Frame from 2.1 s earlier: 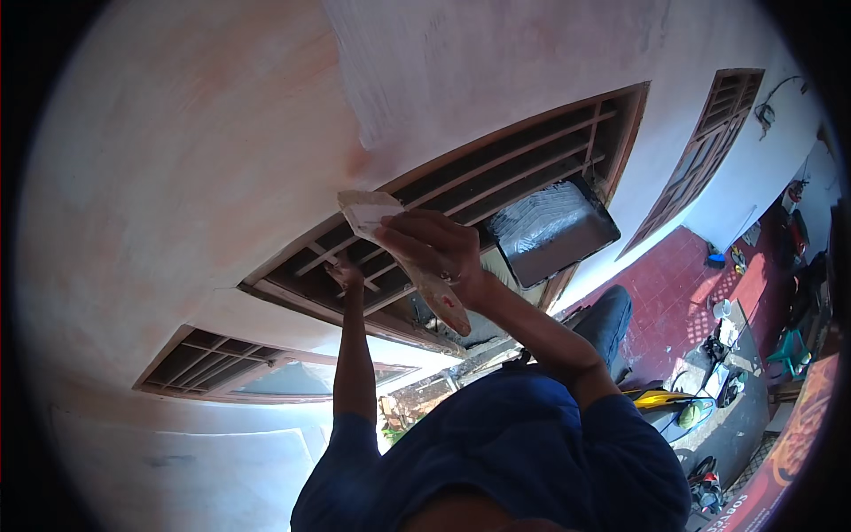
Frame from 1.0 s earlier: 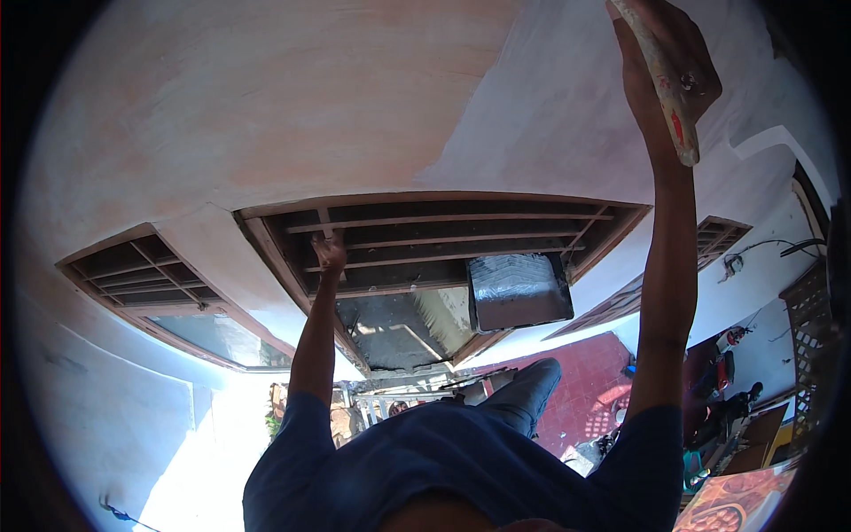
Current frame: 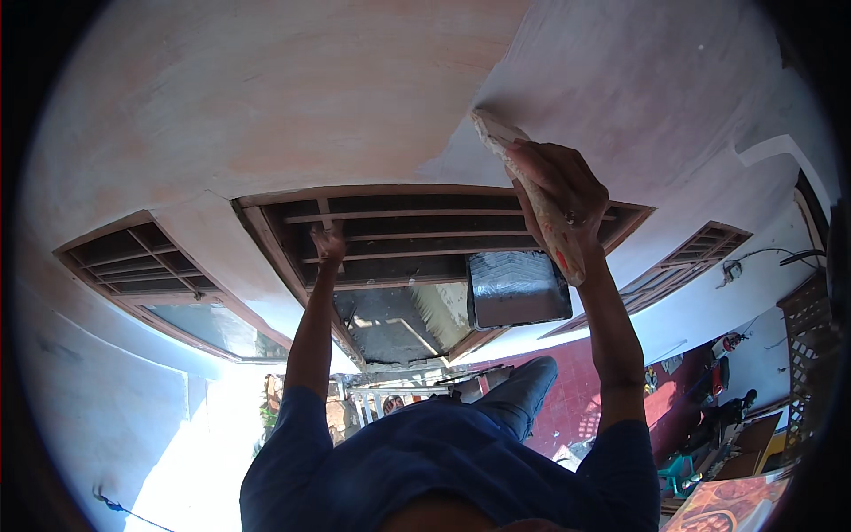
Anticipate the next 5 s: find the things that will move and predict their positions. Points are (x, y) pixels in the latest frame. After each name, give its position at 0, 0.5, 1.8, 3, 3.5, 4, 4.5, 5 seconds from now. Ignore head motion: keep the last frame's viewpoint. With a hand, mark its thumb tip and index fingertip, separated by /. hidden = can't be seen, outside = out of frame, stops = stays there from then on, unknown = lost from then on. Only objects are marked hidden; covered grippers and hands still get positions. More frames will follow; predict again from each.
wide paintbrush with wooden handle: (529, 184) outside outside (527, 179) (539, 194) hidden hidden hidden
right hand: (513, 177)/(515, 148) outside outside (529, 184)/(517, 165) (528, 194)/(525, 180) unknown

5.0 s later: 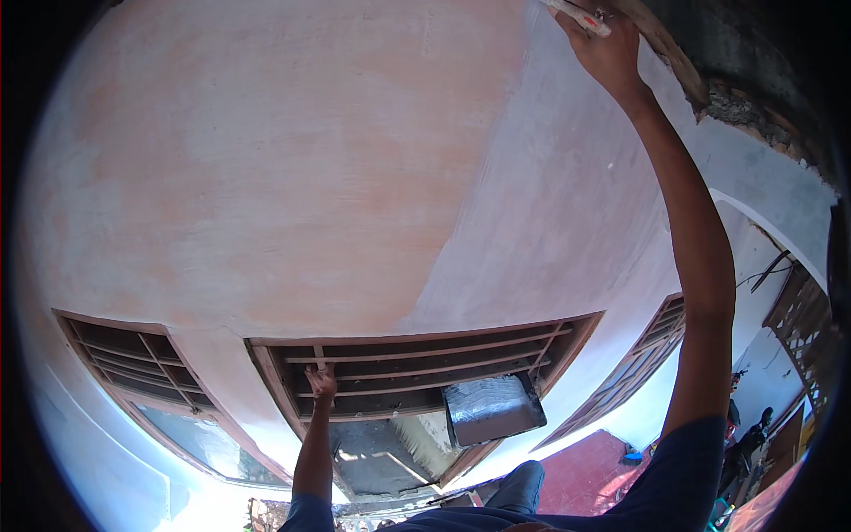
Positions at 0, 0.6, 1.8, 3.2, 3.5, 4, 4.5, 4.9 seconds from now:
wide paintbrush with wooden handle: (569, 9) (637, 4) (491, 386) (513, 412) (526, 415) (510, 416) (457, 337) (432, 353)
left hand: (327, 366)/(327, 359) (324, 369)/(326, 361) (313, 361)/(316, 349) (308, 360)/(309, 348) (308, 362)/(309, 350) (307, 363)/(309, 350) (316, 366)/(319, 353) (323, 368)/(328, 356)
right hand: (561, 9)/(568, 1) outside (486, 384)/(485, 371) (502, 419)/(504, 412) (523, 415)/(524, 410) (517, 415)/(513, 406) (434, 340)/(437, 325) (415, 352)/(413, 337)

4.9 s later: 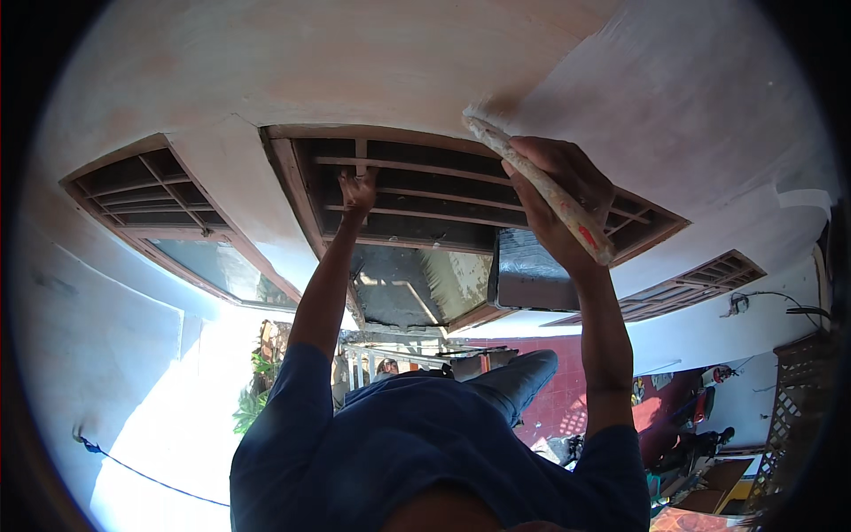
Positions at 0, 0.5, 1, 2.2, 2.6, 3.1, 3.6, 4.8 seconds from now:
wide paintbrush with wooden handle: (536, 177) (531, 159) (549, 161) (563, 162) (622, 113) (630, 65) (530, 177) (510, 185)
left hand: (368, 177)/(376, 163) (369, 174)/(379, 161) (369, 176)/(376, 162) (372, 176)/(379, 161) (368, 176)/(376, 163) (372, 173)/(380, 160) (370, 180)/(375, 164) (352, 165)/(355, 153)
right hand: (509, 169)/(517, 145) (511, 156)/(518, 133) (521, 155)/(526, 133) (544, 155)/(549, 134) (587, 97)/(596, 79) (602, 52)/(608, 31) (524, 177)/(522, 152) (506, 195)/(506, 163)

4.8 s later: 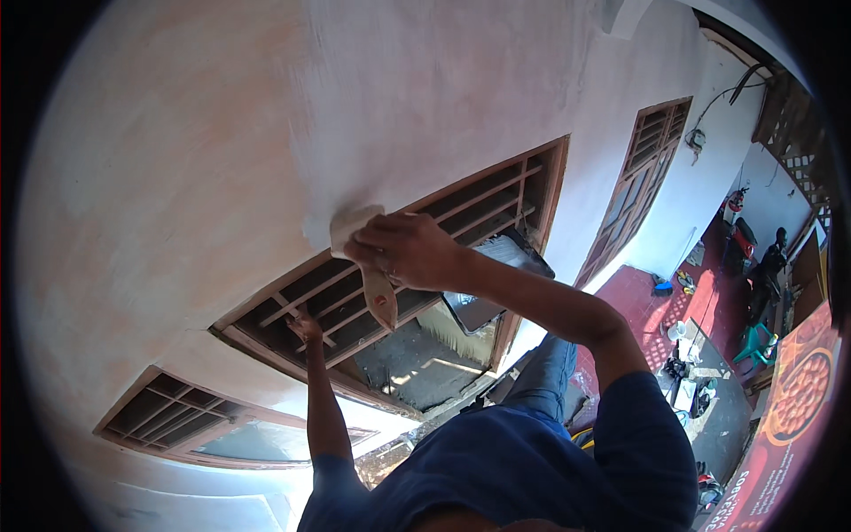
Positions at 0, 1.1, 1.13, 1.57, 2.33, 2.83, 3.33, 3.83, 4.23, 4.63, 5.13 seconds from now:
wide paintbrush with wooden handle: (370, 259) (545, 308) (545, 306) (551, 248) (533, 272) (529, 259) (535, 274) (507, 242) outside hidden hidden
left hand: (302, 307)/(298, 298) (295, 320)/(291, 309) (293, 319)/(289, 309) (288, 309)/(281, 303) (289, 322)/(282, 310) (293, 323)/(284, 312) (294, 323)/(288, 311) (305, 323)/(300, 313) (319, 307)/(316, 294) stops
right hand: (377, 266)/(351, 250) (542, 306)/(540, 302) (541, 303)/(540, 298) (545, 253)/(545, 243) (529, 279)/(534, 274) (518, 268)/(518, 259) (536, 272)/(534, 266) (517, 239)/(507, 227) outside unknown

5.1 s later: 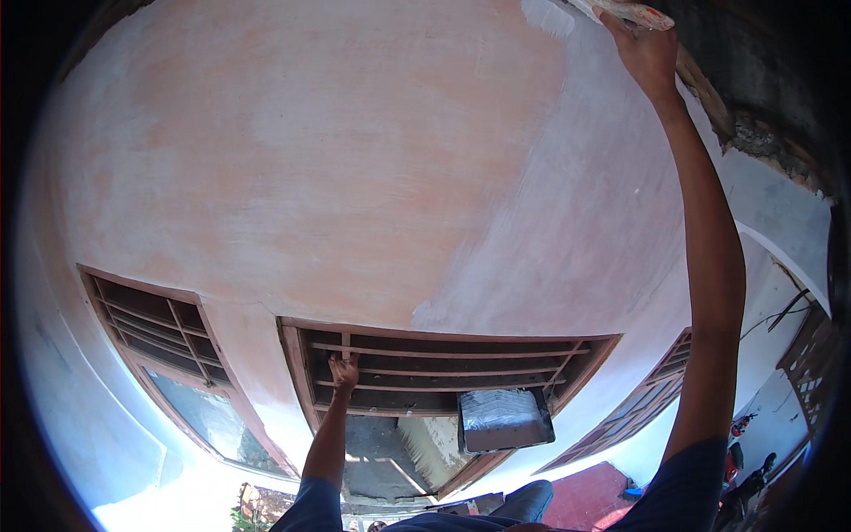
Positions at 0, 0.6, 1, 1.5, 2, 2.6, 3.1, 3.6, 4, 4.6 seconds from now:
wide paintbrush with wooden handle: (616, 8) (601, 4) outside (564, 66) (582, 102) (606, 16) (607, 33) (655, 41) (645, 103) (605, 169)
right hand: (599, 9)/(605, 4) (579, 5)/(608, 26) outside (543, 66)/(541, 48) (566, 99)/(563, 82) (590, 17)/(619, 40) (583, 43)/(595, 42) (648, 45)/(651, 34) (631, 108)/(629, 91) (592, 172)/(586, 155)

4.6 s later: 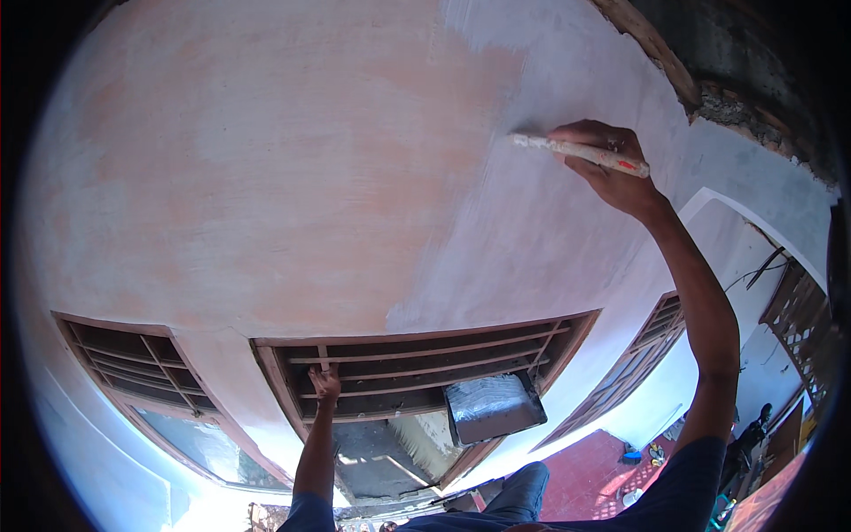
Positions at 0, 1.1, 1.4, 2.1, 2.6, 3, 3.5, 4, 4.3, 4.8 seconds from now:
wide paintbrush with wooden handle: (577, 150) (536, 84) (511, 147) (472, 261) (586, 13) (602, 56) (476, 268) (525, 110) (440, 341) (501, 191)
right hand: (563, 154)/(556, 137) (524, 85)/(516, 69) (504, 163)/(499, 145) (477, 258)/(463, 240) (574, 17)/(579, 7) (579, 63)/(583, 49) (482, 254)/(471, 238) (513, 120)/(517, 103) (450, 339)/(435, 320) (503, 193)/(492, 171)

